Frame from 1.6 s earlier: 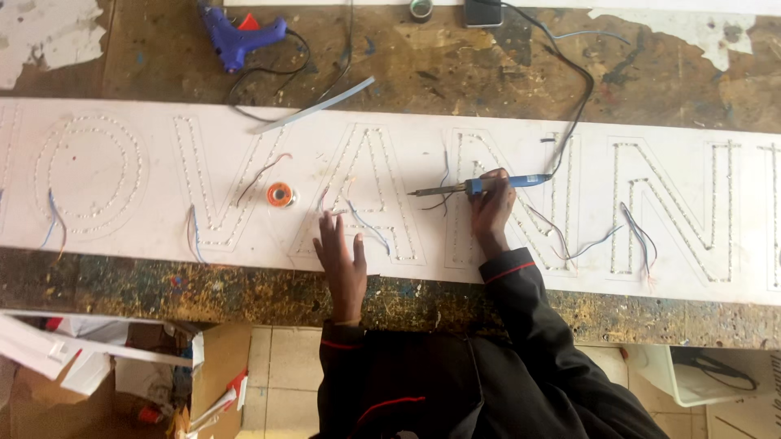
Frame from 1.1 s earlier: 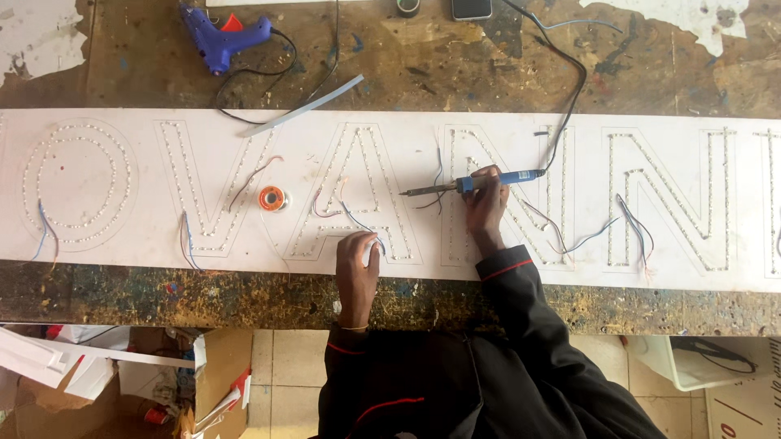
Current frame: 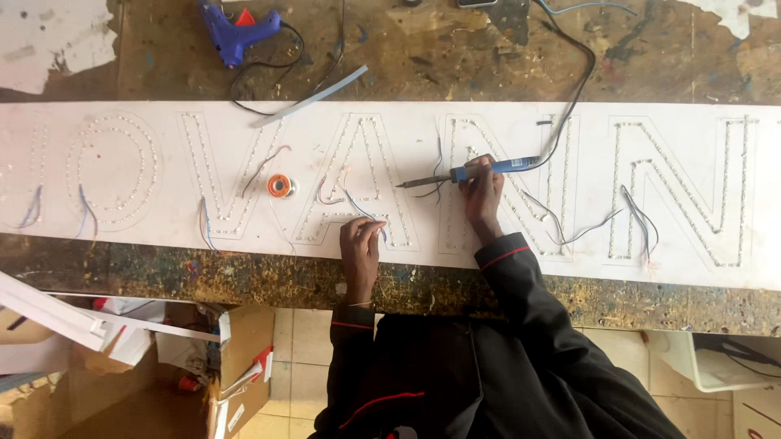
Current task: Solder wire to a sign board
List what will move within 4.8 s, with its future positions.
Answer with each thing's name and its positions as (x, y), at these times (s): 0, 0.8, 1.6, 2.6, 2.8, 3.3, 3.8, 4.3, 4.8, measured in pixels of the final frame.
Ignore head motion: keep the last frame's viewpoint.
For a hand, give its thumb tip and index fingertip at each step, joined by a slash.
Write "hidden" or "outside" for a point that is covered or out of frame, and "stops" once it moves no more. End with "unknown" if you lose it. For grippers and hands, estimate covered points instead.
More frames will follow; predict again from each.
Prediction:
short blue and black wire: (365, 213) (384, 229) (357, 236) stops
orange spool of solder wire: (281, 185) (281, 185) (276, 185) (293, 194) stops
left hand: (376, 232)/(385, 225) (391, 228)/(394, 217) (271, 255)/(282, 239) (393, 223)/(400, 213) (395, 232)/(402, 220) (380, 227)/(390, 220) (380, 217)/(386, 205) (381, 218)/(383, 215) (370, 217)/(372, 214)
right hand: (484, 155)/(467, 165) (476, 159)/(461, 167) (481, 155)/(473, 162) (479, 154)/(467, 162) (480, 155)/(465, 161) (480, 156)/(465, 162) (471, 162)/(456, 170) (472, 160)/(458, 164) (470, 169)/(463, 180)

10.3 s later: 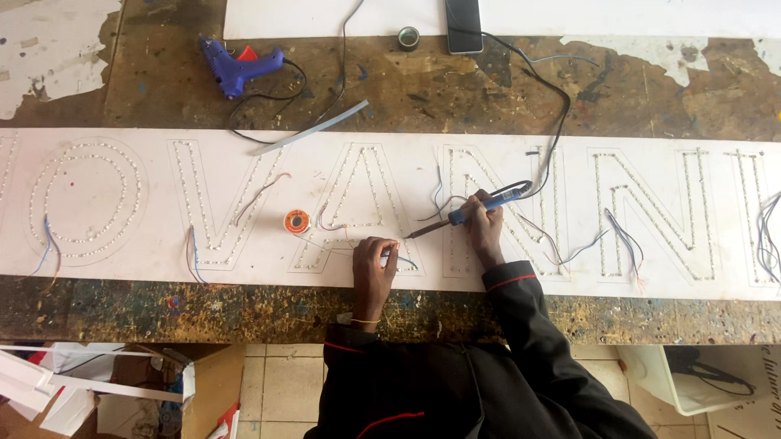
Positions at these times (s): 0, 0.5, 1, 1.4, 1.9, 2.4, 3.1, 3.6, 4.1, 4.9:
blue soldering iron: (463, 213) (464, 213) (465, 212) (463, 206) (459, 206) (453, 195) stops
right hand: (468, 198)/(459, 207) (470, 195)/(460, 204) (469, 194)/(459, 204) (469, 188)/(464, 199) (466, 186)/(459, 196) (460, 175)/(456, 186) (451, 174)/(446, 189) stops

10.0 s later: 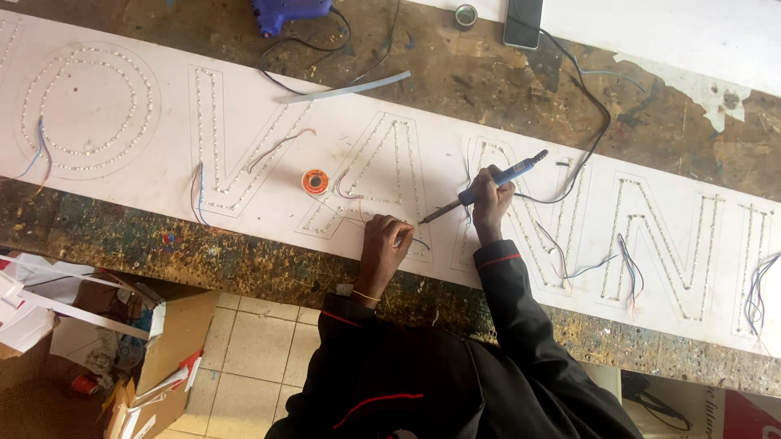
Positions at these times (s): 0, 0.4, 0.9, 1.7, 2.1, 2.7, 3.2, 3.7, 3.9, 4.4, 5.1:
blue soldering iron: (476, 191) (476, 191) (476, 192) (479, 193) (478, 194) (480, 193) (477, 193) (476, 193) (484, 191) (507, 196) (505, 198)
left hand: (413, 231)/(411, 232) (412, 230)/(412, 231) (412, 230)/(411, 230) (415, 229)/(412, 231) (415, 231)/(413, 230) (414, 231)/(412, 230) (414, 231)/(411, 231) (413, 229)/(411, 229) (408, 228)/(407, 226) (399, 214)/(397, 212) (424, 250)/(427, 243)
right hand: (483, 171)/(481, 187) (483, 171)/(478, 187) (482, 172)/(476, 191) (486, 173)/(480, 192) (485, 175)/(480, 191) (487, 171)/(481, 189) (483, 173)/(480, 190) (484, 172)/(478, 190) (492, 171)/(483, 187) (533, 181)/(518, 190) (529, 181)/(513, 190)

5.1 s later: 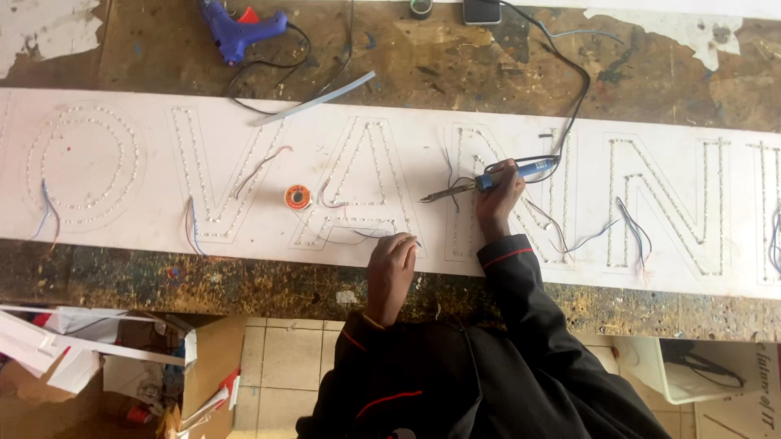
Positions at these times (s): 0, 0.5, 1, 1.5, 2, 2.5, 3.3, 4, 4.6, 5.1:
blue soldering iron: (488, 180) (486, 180) (483, 182) (459, 175) (451, 172) (450, 172) (449, 174) (457, 168) stops
short blue and black wire: (388, 238) (401, 248) (402, 256) stops
right hand: (509, 160)/(495, 171) (504, 159)/(490, 172) (500, 160)/(487, 173) (464, 151)/(458, 167) (452, 151)/(448, 169) (451, 150)/(446, 168) (449, 150)/(446, 169) (461, 146)/(456, 165) (469, 140)/(463, 160) (468, 141)/(462, 160)

